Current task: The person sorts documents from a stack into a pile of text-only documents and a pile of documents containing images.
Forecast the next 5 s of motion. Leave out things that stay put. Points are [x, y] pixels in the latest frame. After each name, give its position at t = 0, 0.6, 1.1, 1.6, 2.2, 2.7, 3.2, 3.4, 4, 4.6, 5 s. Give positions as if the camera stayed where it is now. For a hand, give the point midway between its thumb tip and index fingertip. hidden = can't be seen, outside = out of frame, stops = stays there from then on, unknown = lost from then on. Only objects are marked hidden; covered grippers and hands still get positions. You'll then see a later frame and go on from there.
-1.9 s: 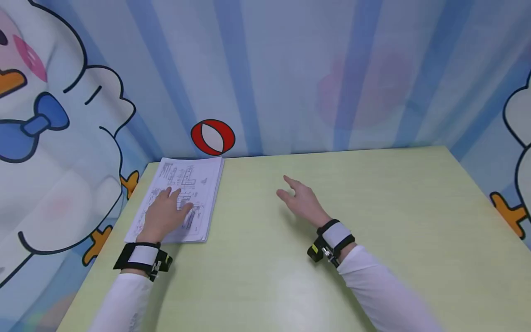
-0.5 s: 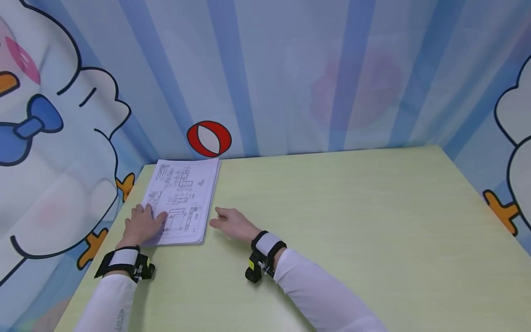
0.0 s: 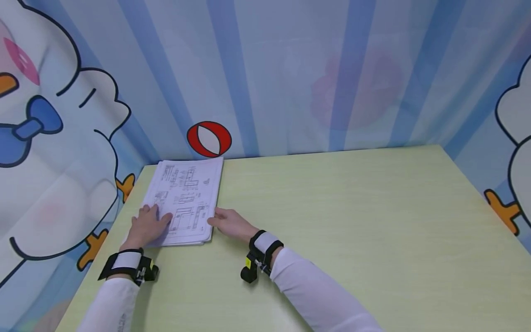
technical drawing document: [183, 197] [188, 197] [195, 196] [204, 194] [212, 180] [237, 171] [267, 171] [279, 171] [312, 167] [348, 174] [364, 181]
left hand: [172, 206] [175, 205] [179, 204] [187, 204] [186, 192] [215, 182] [246, 182] [255, 182] [285, 183] [311, 198] [323, 202]
right hand: [213, 208] [213, 206] [215, 207] [233, 204] [249, 194] [275, 185] [303, 184] [313, 179] [345, 176] [378, 179] [393, 185]

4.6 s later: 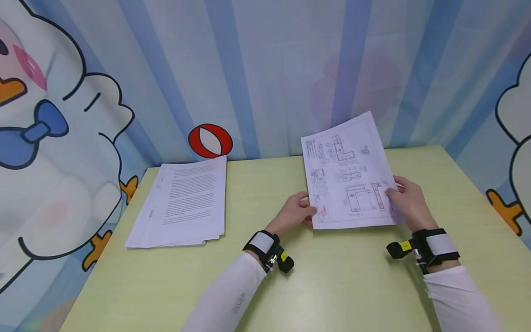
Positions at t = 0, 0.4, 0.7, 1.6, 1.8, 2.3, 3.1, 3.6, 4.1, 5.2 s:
technical drawing document: [348, 174] [365, 181] [375, 187] [380, 189] stops
text-only document: [187, 200] [187, 200] [187, 200] [187, 200] [187, 200] [187, 200] [187, 200] [187, 200] [187, 200] [198, 197]
left hand: [313, 198] [325, 203] [336, 205] [339, 207] [335, 207] [314, 197] [244, 181] [200, 184] [176, 199] [179, 205]
right hand: [379, 180] [395, 186] [405, 191] [403, 198] [404, 195] [377, 183] [314, 176] [279, 181] [251, 197] [223, 207]

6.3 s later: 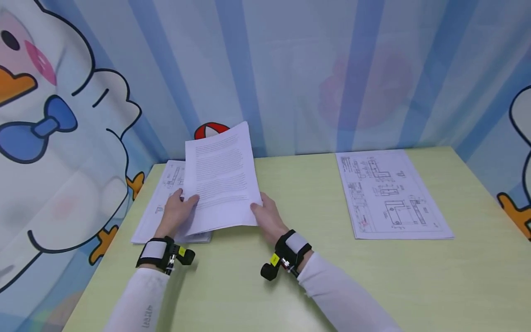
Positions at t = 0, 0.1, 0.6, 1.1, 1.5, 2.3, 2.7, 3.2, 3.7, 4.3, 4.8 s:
text-only document: [221, 178] [224, 175] [251, 168] [285, 178] [298, 194] [293, 198] stops
left hand: [193, 190] [198, 188] [227, 180] [258, 186] [269, 195] [261, 195] [256, 196] [256, 198] [230, 189] [182, 195] [170, 207]
right hand: [251, 196] [257, 192] [288, 180] [318, 181] [325, 192] [318, 201] [319, 203] [320, 197] [303, 185] [258, 190] [235, 203]

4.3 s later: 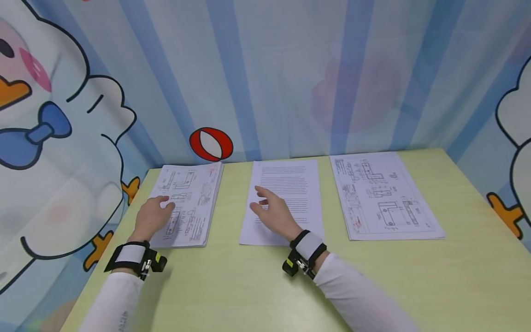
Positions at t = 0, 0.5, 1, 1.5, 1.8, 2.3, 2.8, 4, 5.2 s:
technical drawing document: [178, 203] [178, 203] [178, 203] [185, 202] [192, 201] [203, 200] [217, 189] [287, 168] [366, 181]
left hand: [177, 199] [165, 212] [167, 213] [173, 212] [179, 211] [186, 210] [192, 199] [258, 184] [334, 202]
right hand: [253, 193] [231, 206] [215, 216] [215, 213] [214, 213] [232, 209] [252, 196] [320, 181] [400, 186]

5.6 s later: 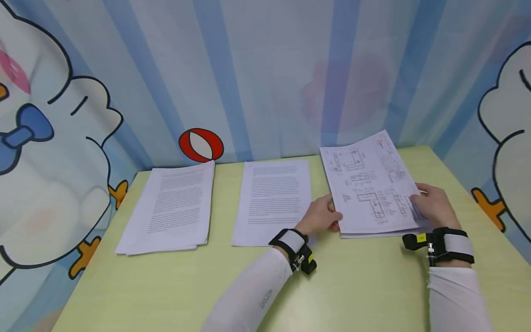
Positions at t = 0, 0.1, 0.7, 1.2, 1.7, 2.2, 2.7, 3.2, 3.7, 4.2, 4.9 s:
text-only document: [173, 206] [173, 206] [173, 206] [173, 206] [173, 206] [173, 206] [173, 206] [173, 206] [173, 206] [179, 204] [195, 201]
left hand: [336, 205] [337, 207] [335, 210] [331, 207] [305, 195] [256, 182] [219, 183] [183, 199] [163, 214] [166, 217] [176, 211]
right hand: [401, 188] [401, 188] [400, 193] [394, 188] [354, 176] [312, 172] [263, 181] [237, 198] [223, 207] [210, 214] [221, 208]

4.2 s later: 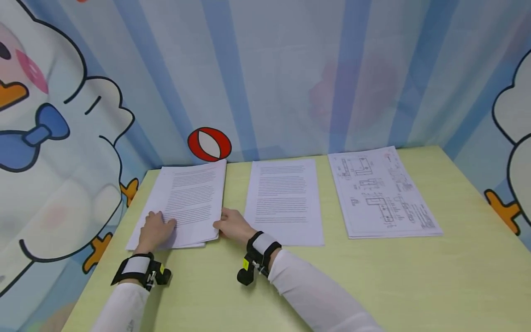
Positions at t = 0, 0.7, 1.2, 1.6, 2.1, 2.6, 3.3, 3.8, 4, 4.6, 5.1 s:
text-only document: [188, 202] [204, 199] [215, 187] [236, 175] [277, 168] [283, 191] [283, 201] stops
left hand: [175, 214] [184, 209] [188, 196] [211, 185] [245, 180] [253, 196] [249, 206] [251, 207] [250, 206] [238, 197] [206, 190]
right hand: [218, 212] [229, 207] [242, 194] [267, 190] [303, 181] [311, 192] [314, 198] [313, 196] [310, 200] [298, 191] [277, 190]

